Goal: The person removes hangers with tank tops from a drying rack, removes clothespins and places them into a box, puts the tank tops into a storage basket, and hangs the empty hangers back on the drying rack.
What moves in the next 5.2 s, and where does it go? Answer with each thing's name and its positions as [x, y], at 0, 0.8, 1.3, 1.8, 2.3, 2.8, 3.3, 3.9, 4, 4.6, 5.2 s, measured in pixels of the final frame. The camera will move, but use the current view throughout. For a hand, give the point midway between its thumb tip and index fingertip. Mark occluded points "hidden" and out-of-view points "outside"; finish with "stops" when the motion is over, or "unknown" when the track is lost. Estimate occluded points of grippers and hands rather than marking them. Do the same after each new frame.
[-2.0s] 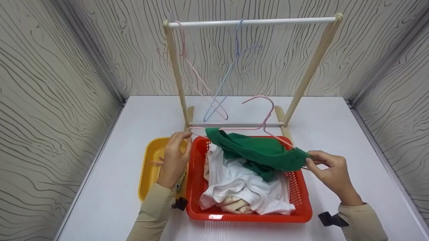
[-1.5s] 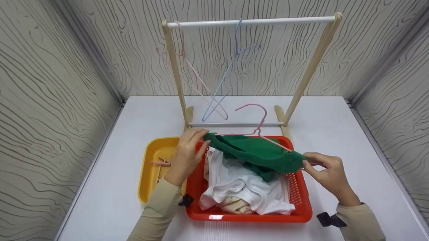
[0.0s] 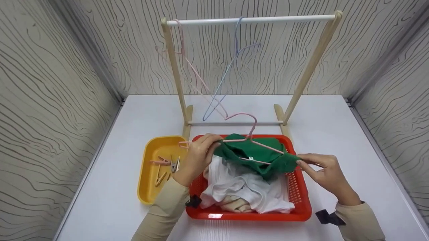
green tank top: [258, 157] [259, 155] [262, 154] [262, 154] [260, 158] [258, 163] [260, 167] stops
pink wire hanger: [248, 145] [240, 139] [236, 135] [235, 133] [236, 138] [241, 143] [245, 147] [248, 150] [248, 151] stops
left hand: [227, 148] [218, 144] [215, 142] [213, 141] [214, 143] [220, 148] [224, 150] stops
right hand: [300, 167] [320, 164] [330, 163] [327, 170] [309, 183] [294, 187] [300, 180] [313, 166] [312, 167] [305, 170] [304, 169]

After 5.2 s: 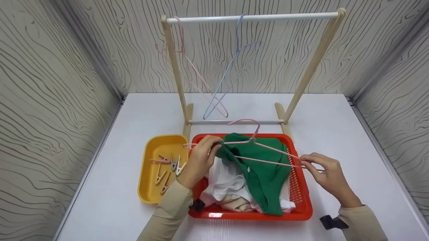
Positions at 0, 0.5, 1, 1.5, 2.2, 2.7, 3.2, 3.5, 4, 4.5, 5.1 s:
pink wire hanger: [252, 149] [261, 147] [275, 146] [292, 141] [292, 135] [292, 133] [291, 127] [289, 119] [304, 91] [315, 68] [310, 62]
left hand: [227, 150] [222, 149] [216, 148] [212, 149] [230, 172] [230, 184] [228, 174] [229, 172] stops
right hand: [305, 168] [316, 169] [331, 170] [346, 169] [348, 167] [347, 166] [346, 162] [344, 154] [351, 135] [357, 115] [349, 106]

